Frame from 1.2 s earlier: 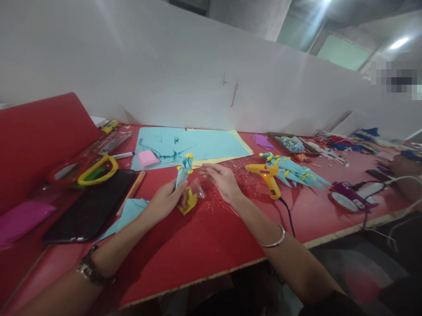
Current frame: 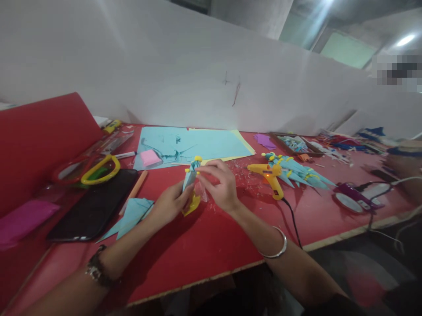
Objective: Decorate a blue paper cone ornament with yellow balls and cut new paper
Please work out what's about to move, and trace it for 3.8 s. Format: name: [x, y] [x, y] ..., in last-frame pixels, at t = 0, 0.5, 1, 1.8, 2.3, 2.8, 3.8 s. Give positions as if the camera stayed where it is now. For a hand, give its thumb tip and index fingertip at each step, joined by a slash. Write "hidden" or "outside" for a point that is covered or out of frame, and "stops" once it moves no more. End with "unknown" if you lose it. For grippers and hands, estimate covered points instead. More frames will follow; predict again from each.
left hand: [194, 185]/[190, 200] [196, 186]/[196, 192] [195, 186]/[194, 191] [190, 180]/[188, 191] [190, 180]/[189, 194] stops
right hand: [199, 175]/[194, 171] [197, 177]/[190, 172] [202, 172]/[199, 166] [201, 189]/[195, 192] [202, 196]/[195, 197] [198, 201]/[196, 202] [206, 173]/[208, 172]

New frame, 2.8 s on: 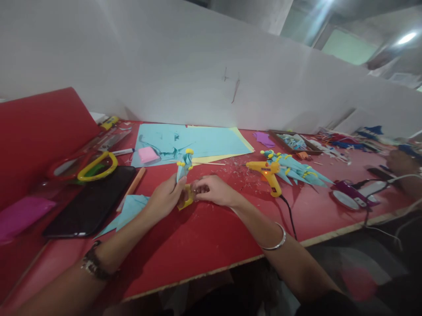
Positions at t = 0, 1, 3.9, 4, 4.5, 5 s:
blue paper cone ornament with yellow balls: [184, 168] [183, 169] [174, 173] stops
right hand: [195, 198]/[194, 198] [203, 170]/[205, 169] [205, 169]/[206, 173] [203, 171]/[205, 174] [199, 177]/[202, 175] [205, 166]/[204, 166]

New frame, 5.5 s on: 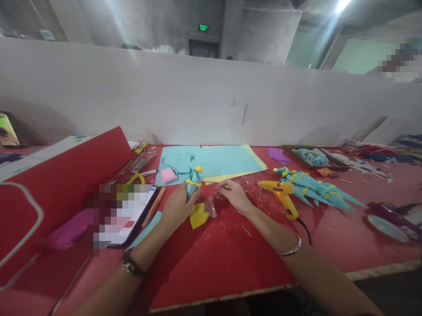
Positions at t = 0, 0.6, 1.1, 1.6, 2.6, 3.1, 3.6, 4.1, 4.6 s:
blue paper cone ornament with yellow balls: [193, 184] [199, 189] [202, 191] [205, 191] [201, 188] [206, 191] [210, 194] stops
left hand: [198, 189]/[193, 192] [213, 196]/[208, 206] [215, 201]/[212, 210] [216, 202]/[212, 209] [210, 196]/[203, 206] [216, 200]/[208, 216] [222, 204]/[214, 219] [222, 206]/[214, 221] [221, 208]/[213, 220]

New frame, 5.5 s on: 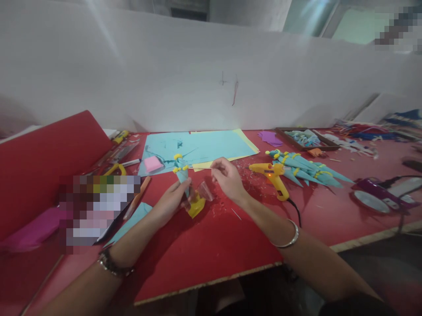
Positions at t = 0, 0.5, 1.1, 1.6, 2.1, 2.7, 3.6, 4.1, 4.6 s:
blue paper cone ornament with yellow balls: [191, 177] [188, 175] [194, 177] [197, 173] [199, 170] [199, 171] [182, 174] stops
right hand: [213, 171]/[212, 170] [199, 180]/[196, 177] [193, 189]/[193, 183] [194, 187]/[197, 185] [195, 185]/[191, 186] [194, 190]/[188, 190] [190, 196]/[191, 201] [210, 188]/[206, 192] [201, 189]/[201, 190]

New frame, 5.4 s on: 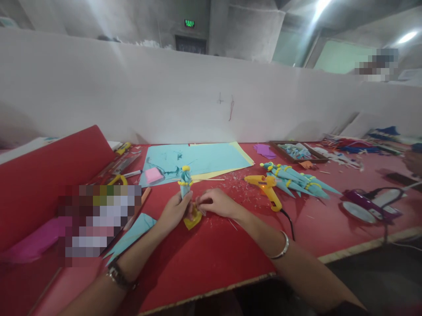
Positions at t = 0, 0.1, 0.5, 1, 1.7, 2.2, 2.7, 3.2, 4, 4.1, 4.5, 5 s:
right hand: [200, 207]/[199, 213] [198, 209]/[199, 215] [196, 210]/[195, 209] [198, 208]/[194, 210] [205, 185]/[202, 189] [205, 185]/[201, 183] [204, 186]/[205, 184] [205, 184]/[201, 185] [206, 182]/[203, 181] [207, 180]/[204, 183] [204, 185]/[201, 185] [203, 187]/[202, 188]

